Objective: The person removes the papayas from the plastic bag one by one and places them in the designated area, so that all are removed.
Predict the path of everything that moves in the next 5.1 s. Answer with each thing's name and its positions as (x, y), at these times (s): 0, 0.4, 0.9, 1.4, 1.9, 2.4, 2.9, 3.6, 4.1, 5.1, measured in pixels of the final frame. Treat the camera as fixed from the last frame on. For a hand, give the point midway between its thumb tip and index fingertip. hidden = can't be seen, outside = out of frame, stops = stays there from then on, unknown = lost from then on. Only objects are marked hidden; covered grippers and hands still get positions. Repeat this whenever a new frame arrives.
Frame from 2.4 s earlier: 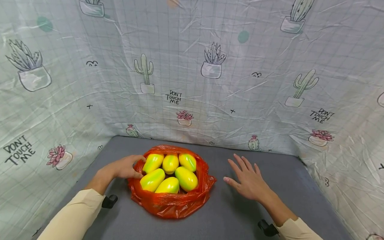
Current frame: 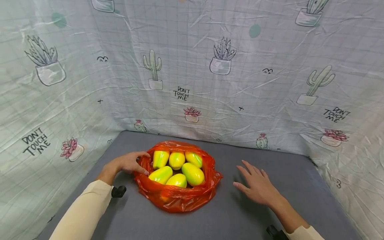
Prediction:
right hand: (235, 175) (234, 175) (226, 172) (216, 170) (206, 170) (199, 171) (192, 169) (190, 172) (188, 175) (188, 176)

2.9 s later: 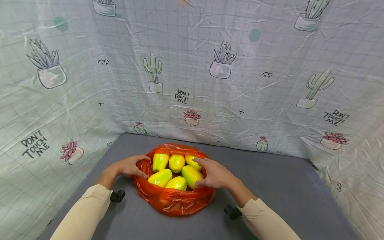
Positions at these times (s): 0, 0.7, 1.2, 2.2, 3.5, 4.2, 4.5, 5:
yellow-green papaya: (193, 177) (193, 177) (191, 179) (192, 179) (200, 169) (210, 165) (213, 164) (219, 162)
right hand: (192, 172) (190, 175) (188, 178) (188, 179) (195, 168) (206, 163) (210, 161) (215, 159)

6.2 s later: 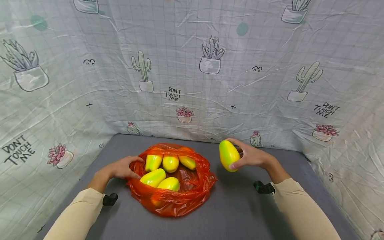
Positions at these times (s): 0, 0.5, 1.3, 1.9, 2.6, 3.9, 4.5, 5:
yellow-green papaya: (229, 156) (236, 155) (247, 153) (254, 152) (262, 152) (277, 156) (278, 160) (276, 162)
right hand: (226, 153) (233, 152) (245, 150) (252, 150) (260, 149) (275, 153) (276, 156) (275, 158)

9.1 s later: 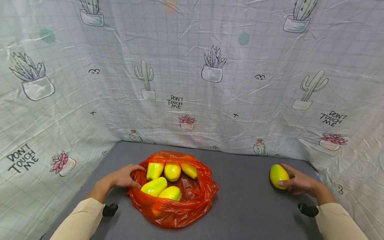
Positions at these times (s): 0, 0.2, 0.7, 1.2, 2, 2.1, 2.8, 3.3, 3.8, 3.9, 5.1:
right hand: (281, 172) (283, 172) (284, 170) (281, 168) (266, 170) (264, 171) (253, 176) (245, 180) (234, 184) (230, 185) (209, 179)

